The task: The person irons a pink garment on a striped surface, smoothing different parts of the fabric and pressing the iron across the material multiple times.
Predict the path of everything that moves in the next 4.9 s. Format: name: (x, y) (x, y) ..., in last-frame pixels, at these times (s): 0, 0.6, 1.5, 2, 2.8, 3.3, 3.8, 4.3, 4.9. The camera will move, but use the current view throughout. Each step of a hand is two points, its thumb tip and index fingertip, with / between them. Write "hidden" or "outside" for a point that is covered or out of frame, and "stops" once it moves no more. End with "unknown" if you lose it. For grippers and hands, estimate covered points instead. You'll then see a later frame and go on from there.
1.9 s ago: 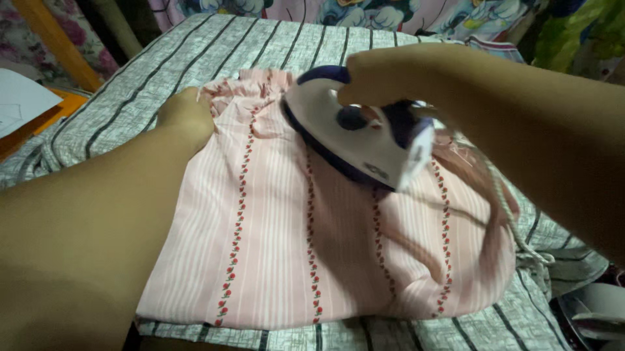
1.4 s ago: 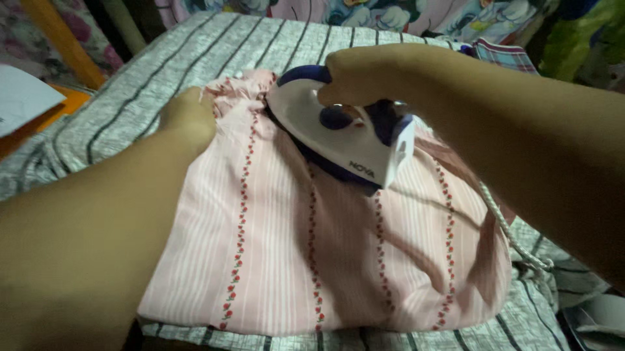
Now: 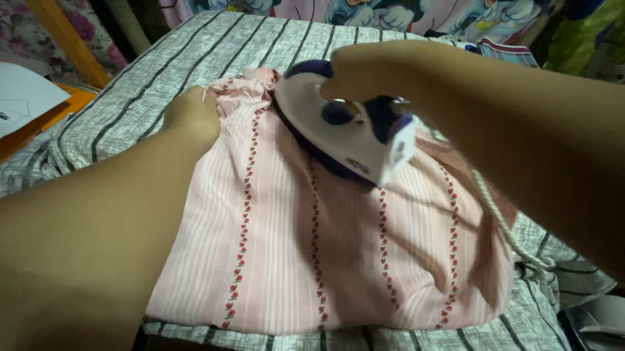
white and purple iron: (344, 123) (367, 128) (381, 139) (376, 160) (380, 171) (347, 144) (344, 132) (340, 141) (332, 130)
right hand: (333, 97)/(358, 111) (357, 98)/(378, 107) (365, 113)/(382, 108) (359, 134)/(382, 138) (369, 140)/(389, 142) (332, 118)/(356, 128) (331, 106)/(356, 120) (326, 113)/(348, 120) (328, 102)/(344, 111)

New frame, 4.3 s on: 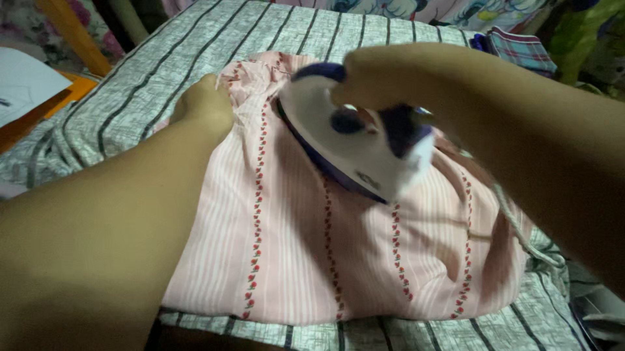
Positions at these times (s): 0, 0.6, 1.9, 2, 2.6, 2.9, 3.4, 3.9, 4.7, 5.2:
white and purple iron: (353, 132) (345, 121) (334, 114) (349, 122) (340, 113) (399, 157) (379, 146) (362, 141) (336, 140) (347, 139)
pink striped floral garment: (334, 205) (335, 202) (336, 204) (339, 203) (338, 204) (336, 199) (334, 198) (333, 200) (316, 201) (316, 203)
left hand: (226, 86)/(218, 87) (225, 87)/(217, 91) (226, 86)/(219, 91) (227, 86)/(220, 89) (225, 86)/(219, 90) (227, 87)/(215, 89) (210, 150)/(199, 164) (200, 118)/(183, 124) (213, 49)/(209, 53) (234, 72)/(224, 67)
right hand: (340, 103)/(360, 111) (342, 92)/(357, 101) (320, 88)/(342, 96) (336, 99)/(356, 110) (326, 84)/(347, 94) (383, 127)/(407, 128) (365, 118)/(379, 114) (354, 116)/(365, 110) (329, 111)/(350, 121) (331, 109)/(358, 124)

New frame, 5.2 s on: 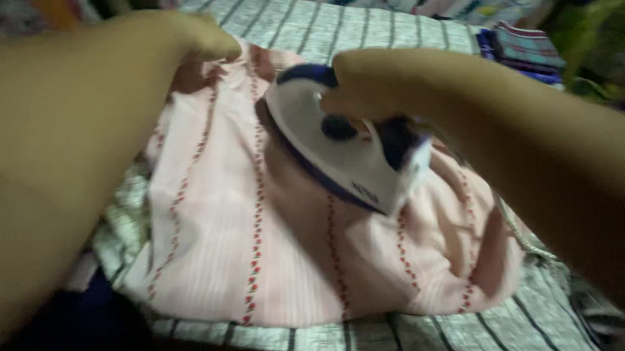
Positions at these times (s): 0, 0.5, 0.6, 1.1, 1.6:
white and purple iron: (346, 137) (356, 151) (344, 137) (299, 100) (334, 129)
pink striped floral garment: (314, 201) (297, 206) (301, 202) (313, 199) (310, 207)
left hand: (229, 67)/(218, 62) (245, 67)/(248, 64) (235, 60)/(236, 56) (224, 46)/(212, 44) (227, 68)/(218, 74)
right hand: (329, 106)/(357, 122) (342, 119)/(370, 126) (326, 106)/(355, 119) (282, 70)/(306, 74) (323, 98)/(354, 121)

